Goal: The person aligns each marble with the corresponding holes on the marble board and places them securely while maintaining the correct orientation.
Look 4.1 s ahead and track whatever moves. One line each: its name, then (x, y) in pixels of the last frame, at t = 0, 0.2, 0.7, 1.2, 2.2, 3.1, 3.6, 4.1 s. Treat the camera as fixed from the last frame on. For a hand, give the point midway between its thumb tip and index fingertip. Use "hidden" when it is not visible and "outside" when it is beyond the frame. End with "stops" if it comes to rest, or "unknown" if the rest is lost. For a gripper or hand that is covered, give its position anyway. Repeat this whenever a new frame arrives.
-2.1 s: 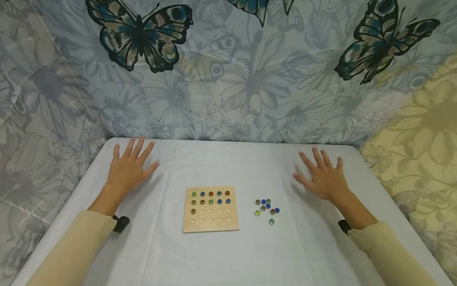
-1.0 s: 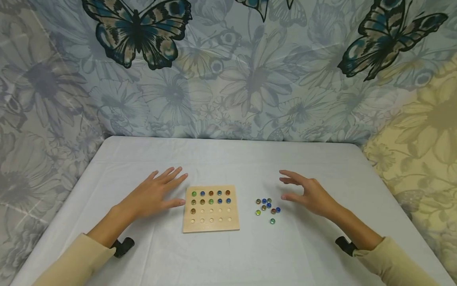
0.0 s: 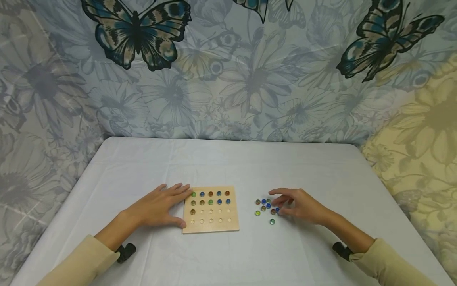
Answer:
blue glass marble: (277, 210) (277, 210) (277, 210) (277, 197) (243, 206) (229, 219) stops
right hand: (280, 204) (280, 206) (281, 207) (282, 196) (247, 205) (232, 218) (239, 206) (260, 195)

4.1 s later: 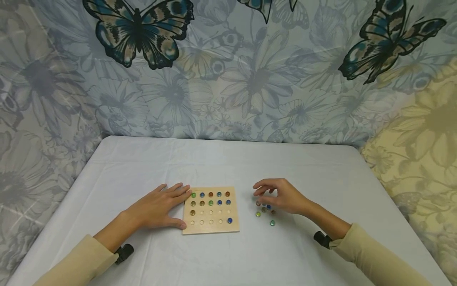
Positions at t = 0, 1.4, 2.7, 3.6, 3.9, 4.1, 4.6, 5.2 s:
clear greenish glass marble: hidden (269, 201) (241, 205) (229, 211) stops
right hand: (261, 196) (273, 199) (245, 202) (233, 209) (242, 200) (252, 196) (271, 199) (280, 207)

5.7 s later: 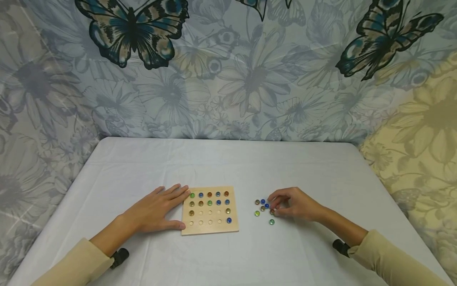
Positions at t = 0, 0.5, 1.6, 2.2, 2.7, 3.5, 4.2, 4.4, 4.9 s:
amber glass marble: (272, 211) (271, 210) (241, 205) (225, 206) (219, 210) stops
right hand: (277, 209) (275, 209) (244, 203) (228, 207) (224, 209) (241, 202) (265, 211) (268, 213) (275, 220)

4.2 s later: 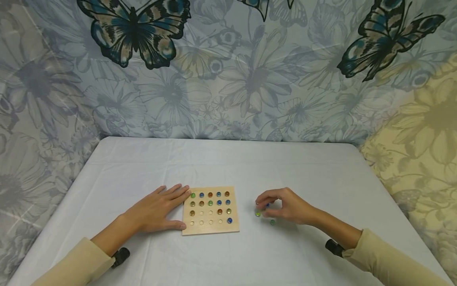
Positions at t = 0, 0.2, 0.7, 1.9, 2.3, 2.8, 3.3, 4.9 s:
teal glass marble: (272, 222) (272, 222) (272, 222) (255, 213) (243, 213) (226, 216) (218, 219) (220, 221)
right hand: (266, 211) (269, 214) (276, 221) (259, 210) (245, 211) (229, 214) (222, 218) (264, 197)

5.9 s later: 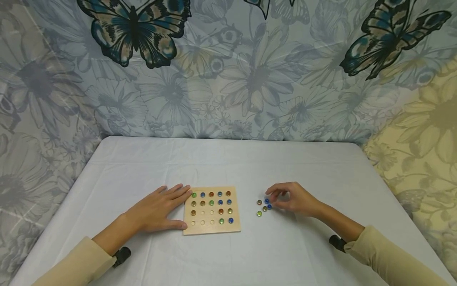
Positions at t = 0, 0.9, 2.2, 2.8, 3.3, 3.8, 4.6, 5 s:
blue glass marble: (269, 206) (268, 204) (233, 203) (216, 207) (212, 209) stops
right hand: (275, 202) (273, 204) (237, 202) (220, 208) (215, 209) (214, 211) (246, 193) (264, 195)

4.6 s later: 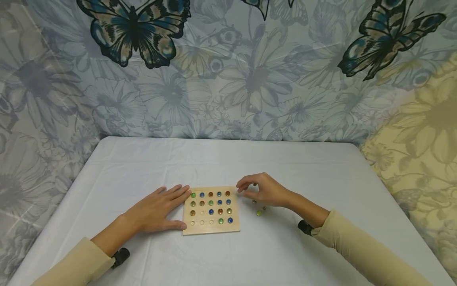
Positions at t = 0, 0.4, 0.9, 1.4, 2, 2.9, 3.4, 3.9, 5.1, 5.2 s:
blue glass marble: hidden hidden (262, 196) (258, 196) (240, 198) (212, 212) (211, 219) stops
right hand: (245, 193) (263, 195) (266, 196) (262, 196) (243, 198) (216, 213) (213, 220) (214, 216) (262, 204) (263, 205)

